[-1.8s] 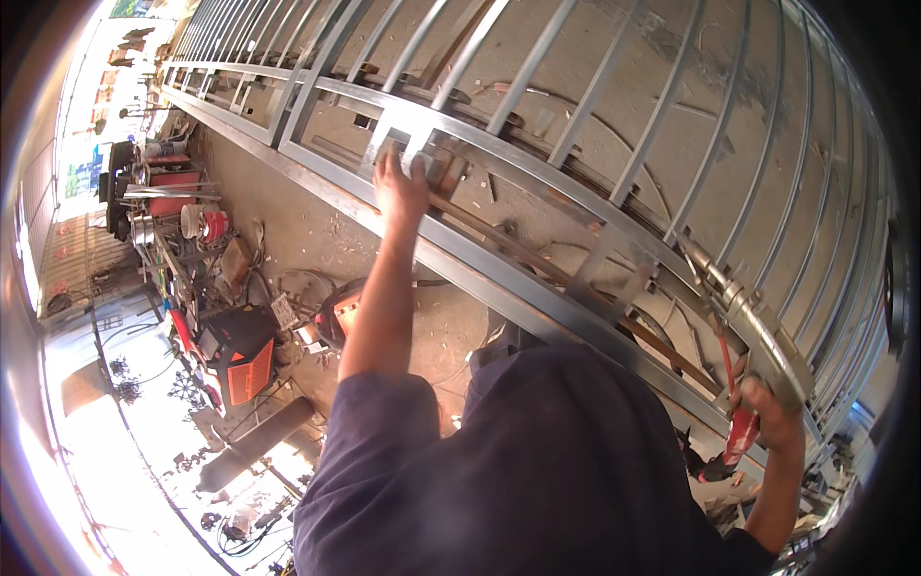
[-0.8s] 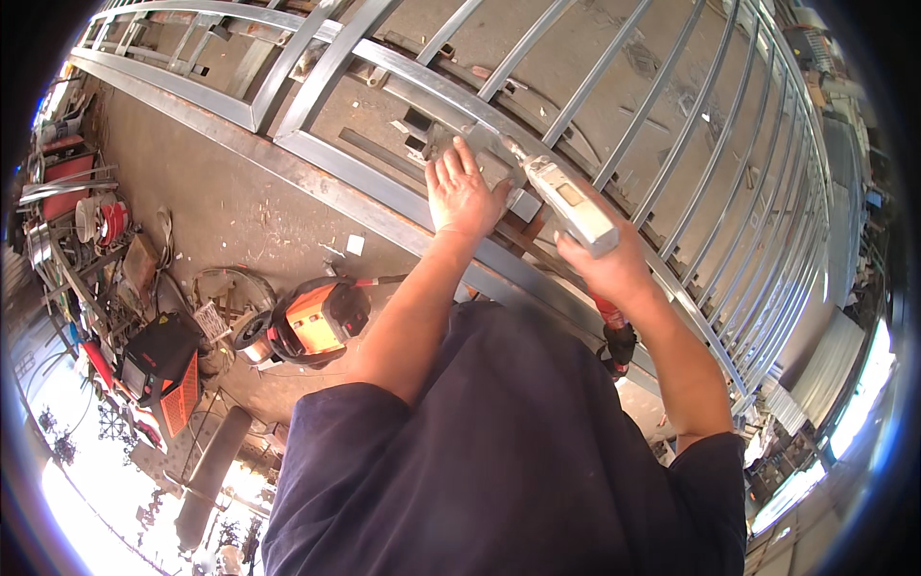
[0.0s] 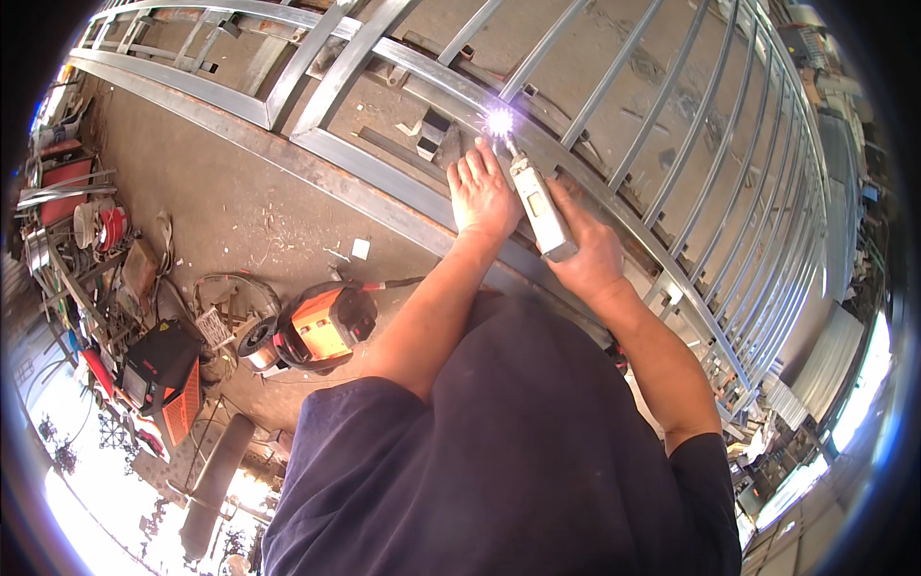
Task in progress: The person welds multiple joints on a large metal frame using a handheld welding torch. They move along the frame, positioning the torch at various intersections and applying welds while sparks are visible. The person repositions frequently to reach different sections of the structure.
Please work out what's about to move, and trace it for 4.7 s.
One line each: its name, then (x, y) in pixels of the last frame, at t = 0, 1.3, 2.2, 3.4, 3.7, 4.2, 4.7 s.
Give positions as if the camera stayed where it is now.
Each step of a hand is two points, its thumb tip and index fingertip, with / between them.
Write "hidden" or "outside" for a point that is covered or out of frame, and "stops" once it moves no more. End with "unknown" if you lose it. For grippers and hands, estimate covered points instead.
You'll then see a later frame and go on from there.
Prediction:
silver welding torch with red grip: (540, 206) (585, 258) (572, 251) (567, 213) (565, 203) stops
left hand: (511, 180)/(474, 138) (519, 195)/(473, 141) (514, 203)/(471, 147) (362, 189)/(350, 218) stops
right hand: (543, 236)/(551, 178) (582, 287)/(598, 229) (576, 282)/(587, 226) (566, 246)/(551, 233) (563, 234)/(551, 222) (557, 236)/(547, 228) (558, 239)/(549, 230)

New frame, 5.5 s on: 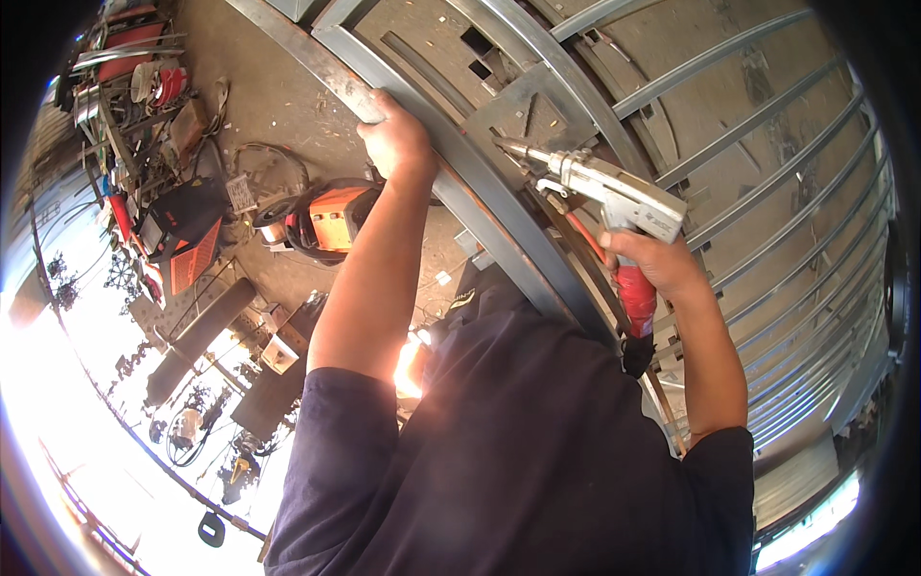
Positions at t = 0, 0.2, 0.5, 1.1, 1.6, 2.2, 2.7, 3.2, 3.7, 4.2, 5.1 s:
silver welding torch with red grip: (620, 197) (629, 224) (623, 234) (626, 237) (626, 241) (719, 393) (688, 404) (671, 384) (661, 379) (661, 381) (664, 398)
left hand: (377, 90)/(371, 126) (376, 88)/(369, 124) (374, 87)/(368, 122) (375, 85)/(369, 120) (370, 87)/(368, 120) (435, 132)/(377, 130) (647, 327)/(654, 287) stops
right hand: (603, 240)/(603, 227) (614, 264)/(614, 253) (607, 274)/(604, 255) (609, 278)/(607, 262) (609, 279)/(606, 259) (694, 409)/(698, 397) (673, 418)/(703, 391) (660, 392)/(691, 373) (653, 390)/(682, 368) (653, 393)/(682, 370) (646, 410)/(683, 395)

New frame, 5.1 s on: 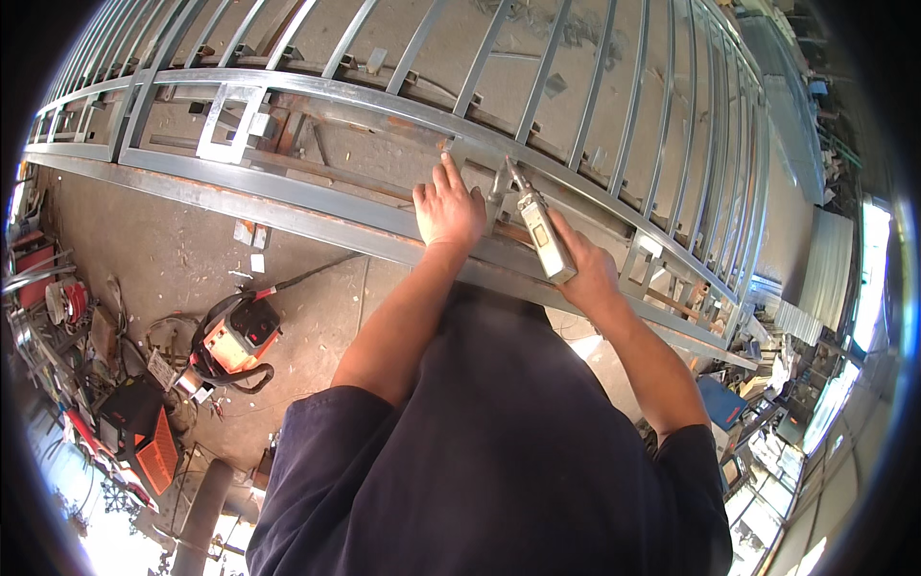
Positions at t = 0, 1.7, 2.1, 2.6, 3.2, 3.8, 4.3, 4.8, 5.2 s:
silver welding torch with red grip: (544, 235) (581, 241) (545, 202) (526, 203) stops
left hand: (475, 194)/(440, 156) (449, 195)/(413, 157) (339, 218)/(315, 255) (337, 218)/(313, 264) (337, 216)/(315, 261) stops
right hand: (549, 270)/(551, 208) (579, 273)/(581, 216) (555, 236)/(531, 215) (537, 233)/(513, 218) (535, 233)/(521, 227) (545, 240)/(533, 231) (539, 240)/(521, 227) stops

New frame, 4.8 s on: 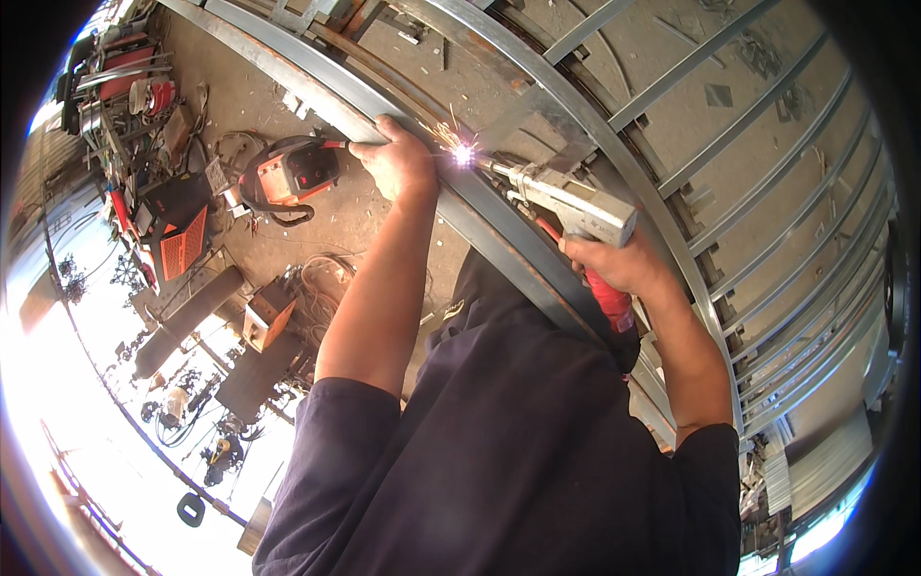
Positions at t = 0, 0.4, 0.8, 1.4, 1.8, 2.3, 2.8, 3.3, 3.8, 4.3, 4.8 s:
silver welding torch with red grip: (580, 206) (580, 206) (584, 207) (625, 223) (626, 253) (624, 253) (627, 259) (629, 267) (701, 363) (805, 466) (762, 312)
left hand: (382, 117)/(352, 149) (382, 116)/(354, 149) (380, 118)/(351, 150) (380, 116)/(350, 148) (380, 116)/(353, 146) (380, 116)/(356, 146) (379, 116)/(354, 146) (380, 115)/(351, 146) (384, 117)/(361, 130) (661, 169)/(655, 135) (716, 201)/(704, 174)
right hand: (564, 242)/(554, 214) (562, 241)/(557, 213) (567, 243)/(563, 219) (603, 265)/(599, 239) (612, 293)/(609, 272) (609, 289)/(605, 267) (612, 298)/(606, 271) (614, 307)/(611, 283) (673, 383)/(679, 361) (775, 486)/(786, 458) (754, 347)/(747, 317)

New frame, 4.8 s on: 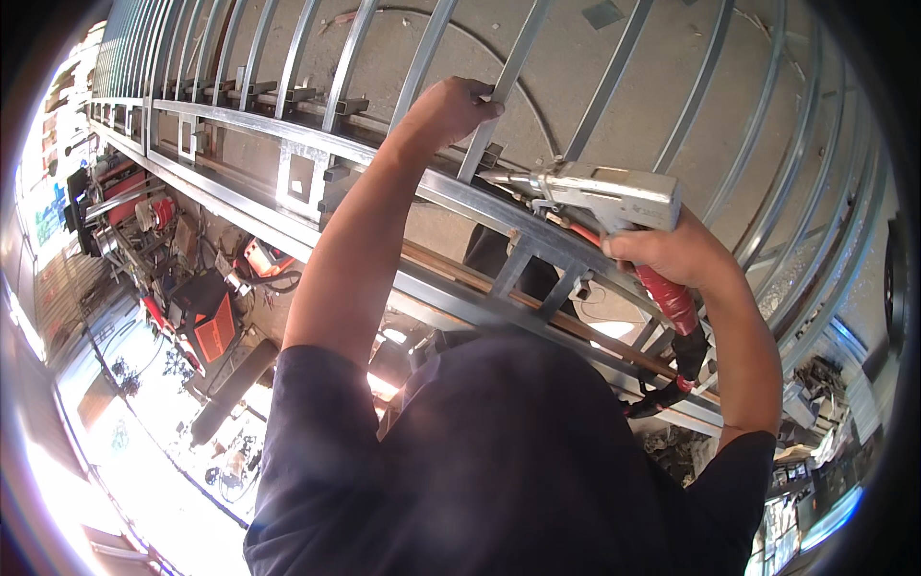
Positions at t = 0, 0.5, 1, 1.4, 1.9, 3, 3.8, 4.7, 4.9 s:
silver welding torch with red grip: (612, 197) (586, 186) (586, 188) (592, 189) (599, 194) (658, 238) (663, 241) (709, 281) (701, 280)
left hand: (499, 112)/(488, 95) (501, 112)/(487, 98) (504, 115)/(489, 96) (504, 114)/(489, 94) (498, 114)/(490, 98) (579, 149)/(575, 118) (578, 148)/(578, 110) (637, 186)/(638, 143) (635, 196)/(639, 144)
right hand: (611, 250)/(602, 216) (588, 232)/(569, 195) (587, 233)/(571, 199) (593, 237)/(578, 210) (601, 242)/(588, 210) (661, 282)/(644, 241) (665, 285)/(651, 243) (705, 323)/(698, 291) (702, 323)/(691, 289)

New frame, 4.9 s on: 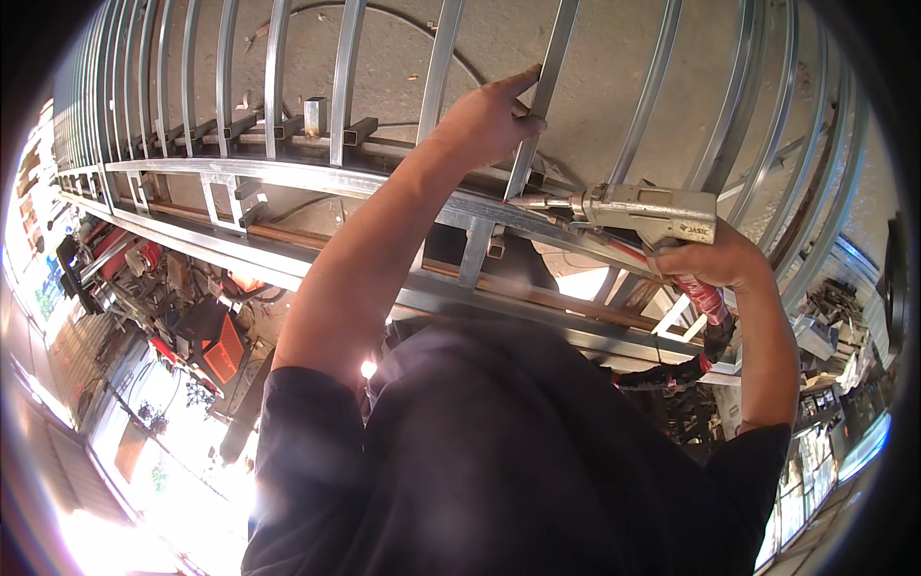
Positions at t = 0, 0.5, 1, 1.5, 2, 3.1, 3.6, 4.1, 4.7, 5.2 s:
silver welding torch with red grip: (651, 213) (648, 212) (651, 213) (657, 218) (657, 214) (649, 219) (729, 263) (700, 395) (451, 309) (451, 303)
left hand: (540, 129)/(535, 69) (536, 128)/(534, 69) (535, 126)/(529, 69) (540, 129)/(530, 71) (537, 125)/(528, 71) (537, 127)/(533, 70) (457, 154)/(439, 132) (478, 262)/(423, 205) (482, 263)/(431, 197) (482, 260)/(435, 197)
right hand: (658, 267)/(643, 225) (654, 264)/(634, 222) (657, 267)/(637, 220) (660, 270)/(645, 228) (663, 267)/(648, 226) (652, 269)/(630, 219) (710, 321)/(704, 278) (653, 430)/(667, 396) (474, 332)/(444, 287) (464, 320)/(446, 280)

